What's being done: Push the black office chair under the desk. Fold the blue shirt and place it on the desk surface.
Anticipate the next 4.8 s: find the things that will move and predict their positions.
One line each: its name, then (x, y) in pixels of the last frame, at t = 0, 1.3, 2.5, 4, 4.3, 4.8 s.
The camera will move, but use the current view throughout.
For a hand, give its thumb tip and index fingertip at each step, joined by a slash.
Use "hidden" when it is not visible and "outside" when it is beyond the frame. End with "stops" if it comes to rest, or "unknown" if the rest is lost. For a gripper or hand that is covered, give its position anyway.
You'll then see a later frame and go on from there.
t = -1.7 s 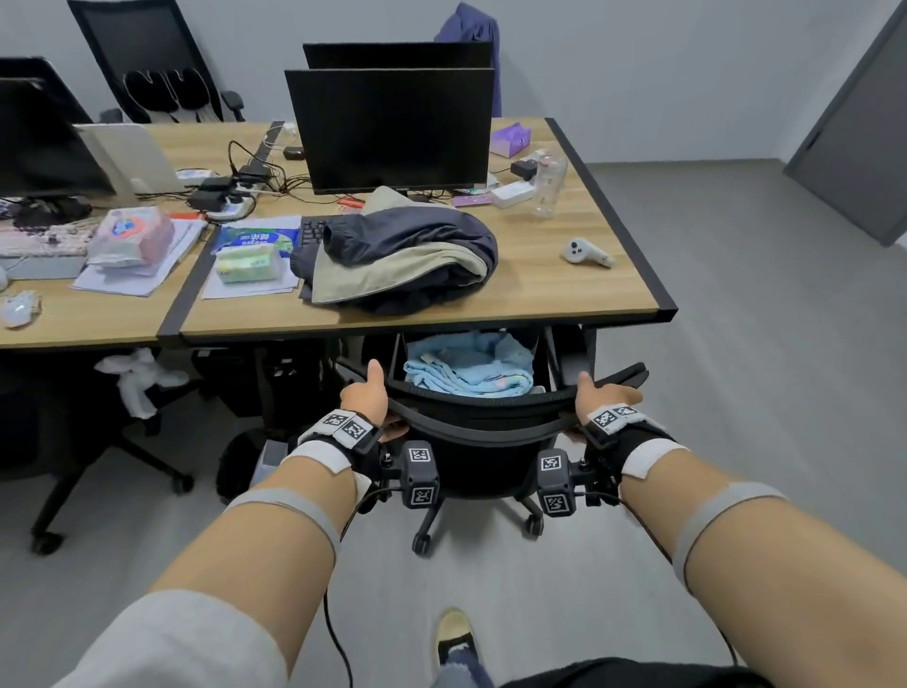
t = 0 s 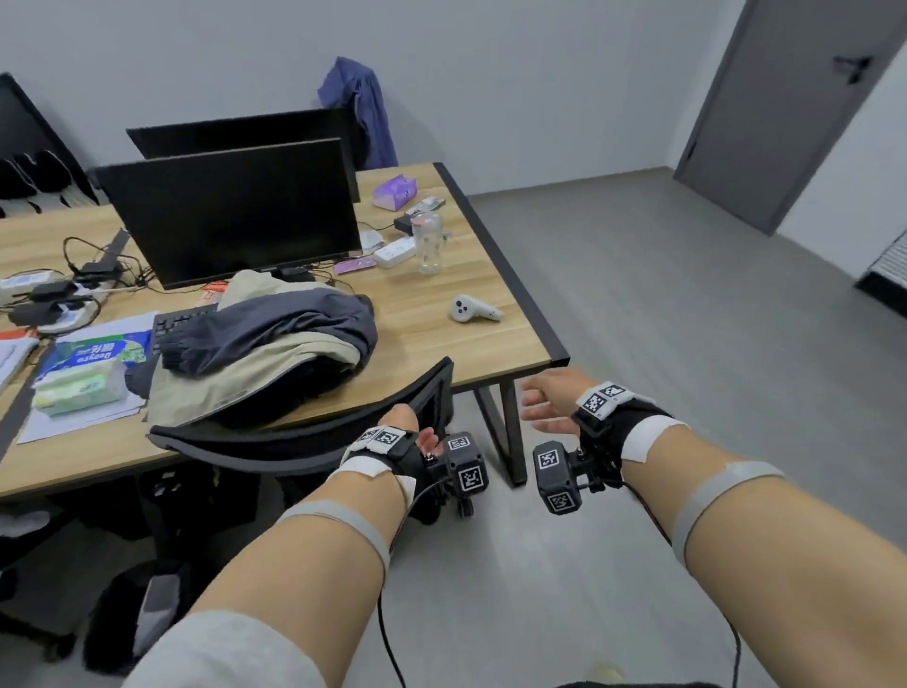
blue checked shirt: (361, 108) (361, 108) (361, 108) (361, 108) (361, 108) (355, 76)
left hand: (415, 409)/(424, 419) (656, 126)/(665, 122) (499, 58)/(504, 56) (338, 80)/(336, 87) (342, 90)/(340, 100) (337, 41)/(332, 43)
right hand: (527, 388)/(520, 393) (740, 127)/(734, 129) (534, 51)/(533, 52) (360, 45)/(359, 46) (340, 53)/(339, 56) (331, 31)/(327, 33)

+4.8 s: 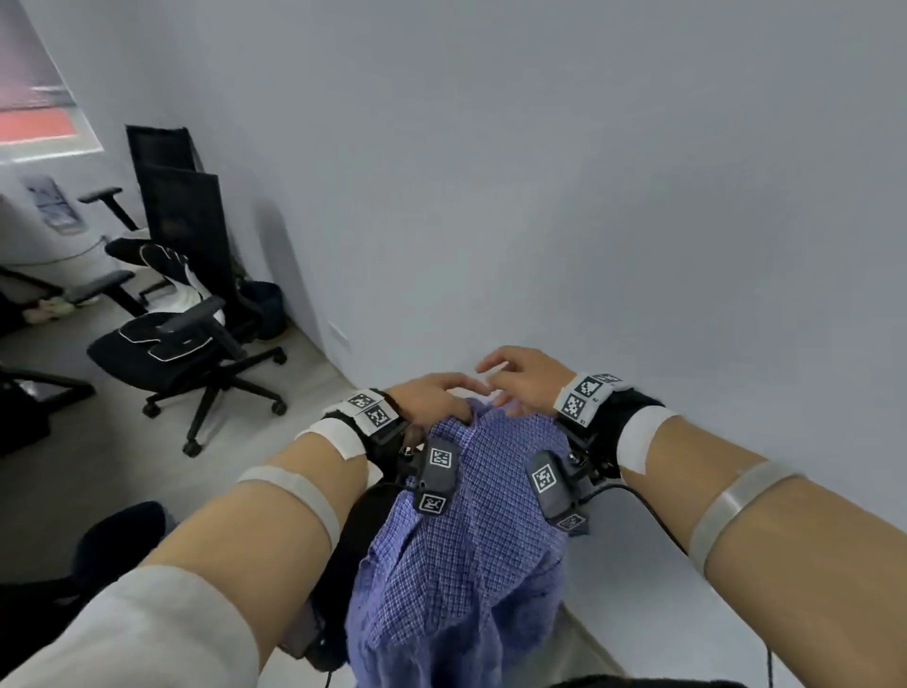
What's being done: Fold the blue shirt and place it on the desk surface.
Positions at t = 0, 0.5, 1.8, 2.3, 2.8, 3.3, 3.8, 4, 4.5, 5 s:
blue checked shirt: (465, 546) (541, 531) hidden hidden hidden hidden hidden hidden outside outside
left hand: (474, 424)/(486, 399) (504, 198)/(536, 164) unknown
right hand: (488, 380)/(479, 373) (521, 242)/(517, 198) unknown

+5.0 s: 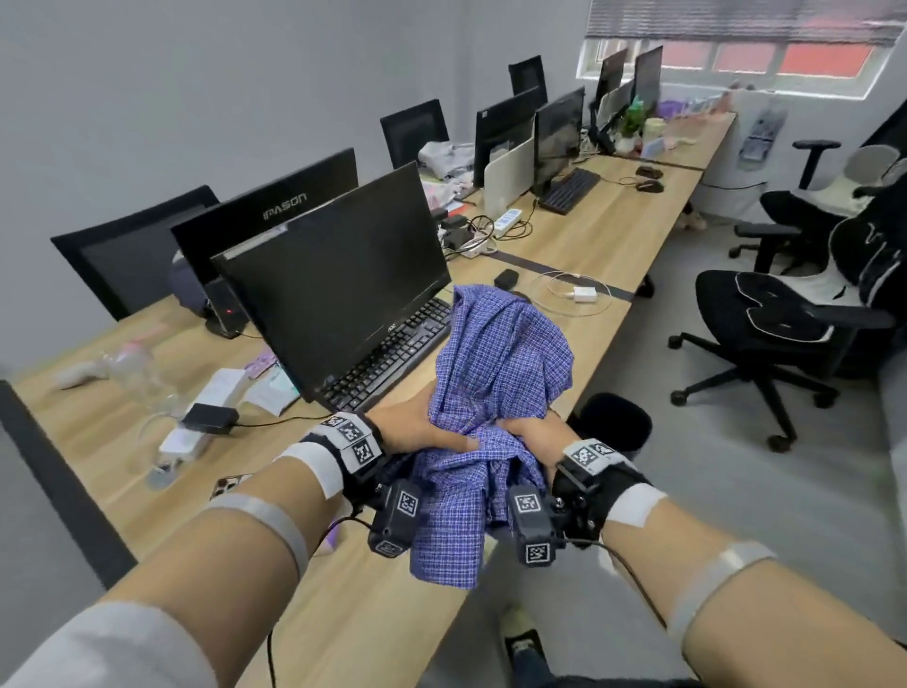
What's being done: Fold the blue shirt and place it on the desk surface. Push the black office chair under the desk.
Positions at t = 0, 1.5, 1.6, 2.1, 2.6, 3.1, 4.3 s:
blue checked shirt: (486, 411) (446, 397) stops
plain black office chair: (741, 677) (741, 677) (741, 677) outside outside outside outside
left hand: (472, 450)/(471, 377) (693, 560)/(688, 539) (803, 658)/(795, 638) outside outside outside outside
right hand: (495, 420)/(498, 415) (727, 587)/(722, 593) outside unknown

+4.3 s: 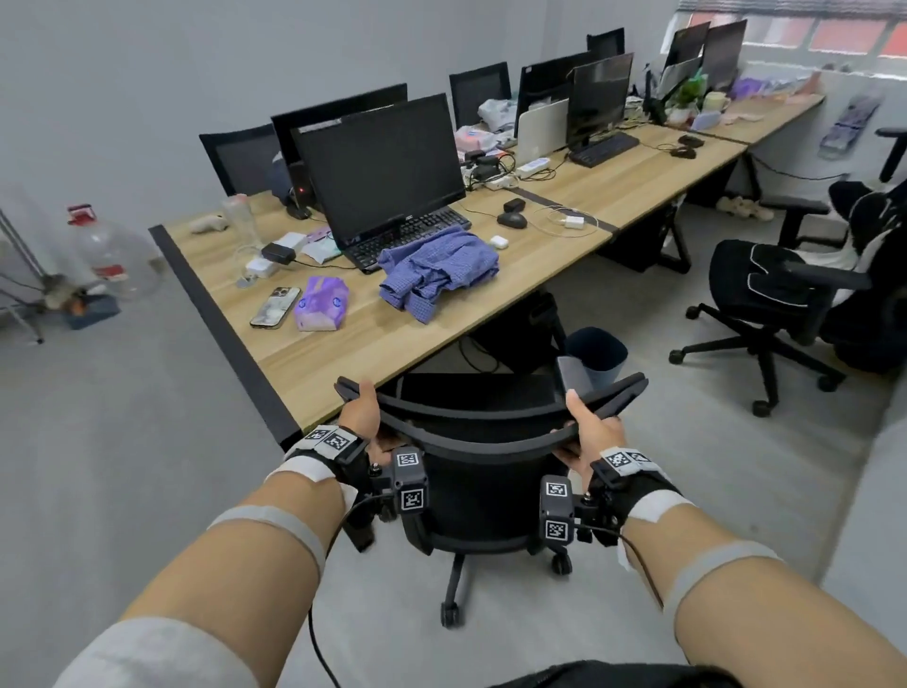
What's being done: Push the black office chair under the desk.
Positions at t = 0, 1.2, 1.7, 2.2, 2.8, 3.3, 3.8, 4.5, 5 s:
plain black office chair: (485, 468) (486, 369) (484, 368) (579, 315) stops
black office chair with black and white cushion: (808, 284) (808, 284) (808, 284) (808, 284) (808, 284) (808, 284) (808, 284) outside (876, 253)
left hand: (369, 373)/(386, 410) (430, 296)/(447, 315) (427, 286)/(451, 307) (493, 278)/(512, 294) (772, 189)/(783, 188) outside outside outside outside/(889, 159)
right hand: (563, 394)/(571, 410) (555, 243)/(572, 255) (537, 240)/(544, 268) (584, 231)/(585, 262) (867, 192)/(853, 208) outside outside outside outside

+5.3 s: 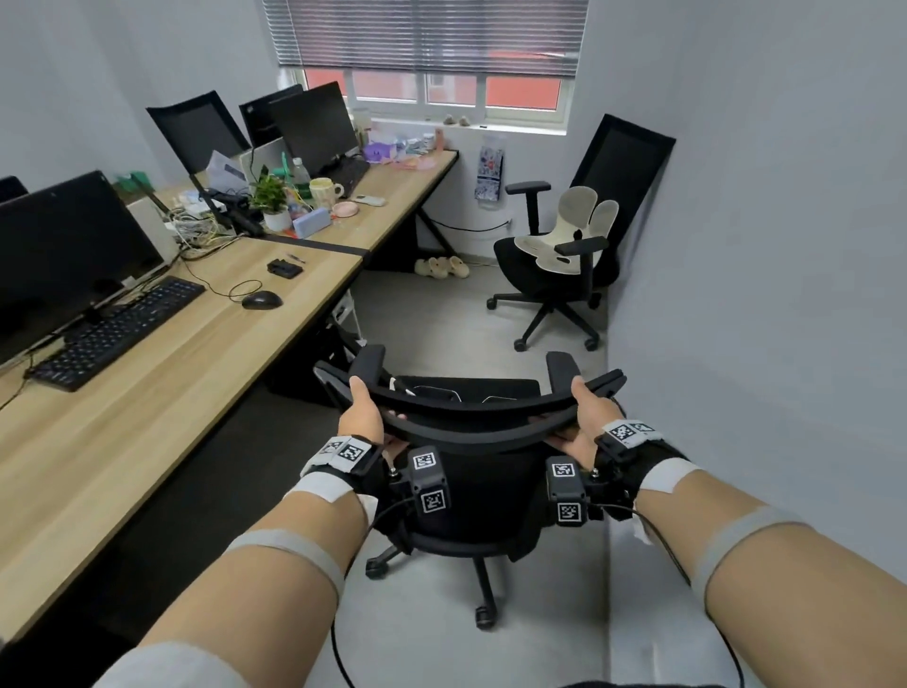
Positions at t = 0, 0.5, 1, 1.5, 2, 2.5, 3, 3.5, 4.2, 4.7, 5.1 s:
black office chair with black and white cushion: (475, 461) (436, 463) (372, 447) (352, 413) (337, 381) (290, 358) (309, 334) (336, 295) hidden hidden hidden
black office chair with cream back support: (578, 234) (578, 234) (578, 234) (578, 234) (578, 234) (578, 234) (578, 234) (578, 234) (578, 234) (594, 171) (597, 187)
left hand: (361, 371)/(391, 399) (300, 371)/(335, 401) (210, 387)/(249, 404) (206, 384)/(248, 394) (202, 360)/(252, 367) (141, 358)/(194, 363) (172, 351)/(200, 394) (348, 215)/(368, 235) (511, 125)/(513, 120) (586, 121)/(588, 120) (593, 128)/(595, 126)
right hand: (570, 378)/(558, 397) (520, 357)/(509, 382) (433, 316)/(435, 352) (381, 272)/(389, 312) (340, 258)/(349, 281) (287, 257)/(298, 281) (290, 255)/(307, 285) (401, 197)/(401, 210) (567, 134)/(565, 138) (637, 129)/(645, 129) (643, 143)/(661, 136)

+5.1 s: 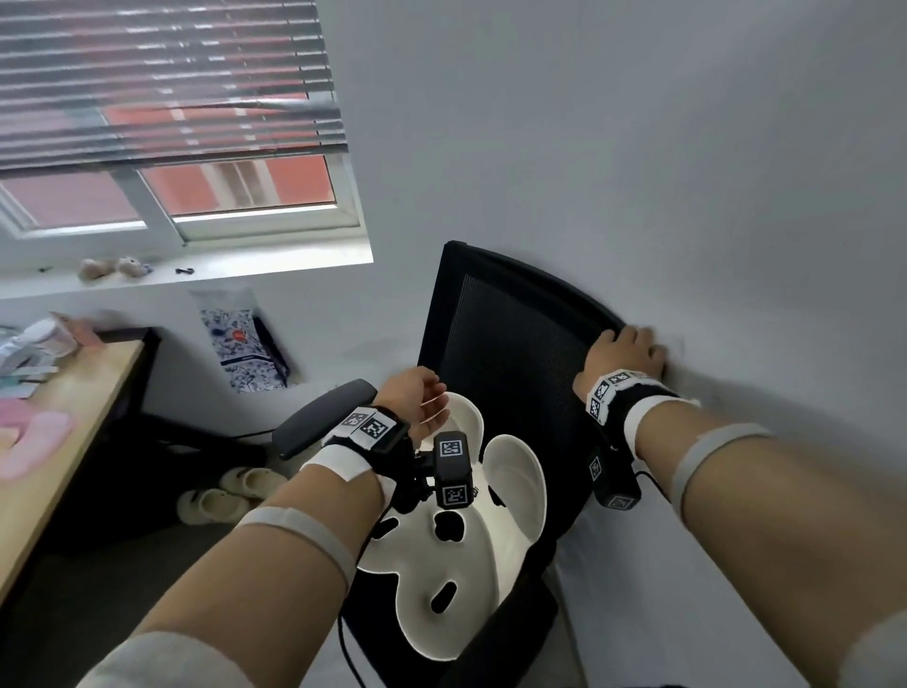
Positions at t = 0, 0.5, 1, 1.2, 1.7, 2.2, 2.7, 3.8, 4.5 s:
black office chair with cream back support: (489, 475) (466, 516) (404, 645) (389, 682) outside outside outside outside outside
left hand: (435, 379)/(441, 381) (393, 429)/(399, 431) (343, 598)/(341, 607) (322, 687)/outside outside outside outside outside outside
right hand: (581, 380)/(616, 345) (565, 428)/(615, 402) (504, 597)/(528, 598) (511, 602)/(555, 582) (504, 555)/(551, 544) (466, 611)/(486, 642) (381, 639)/(401, 673) (41, 549)/(104, 564) outside

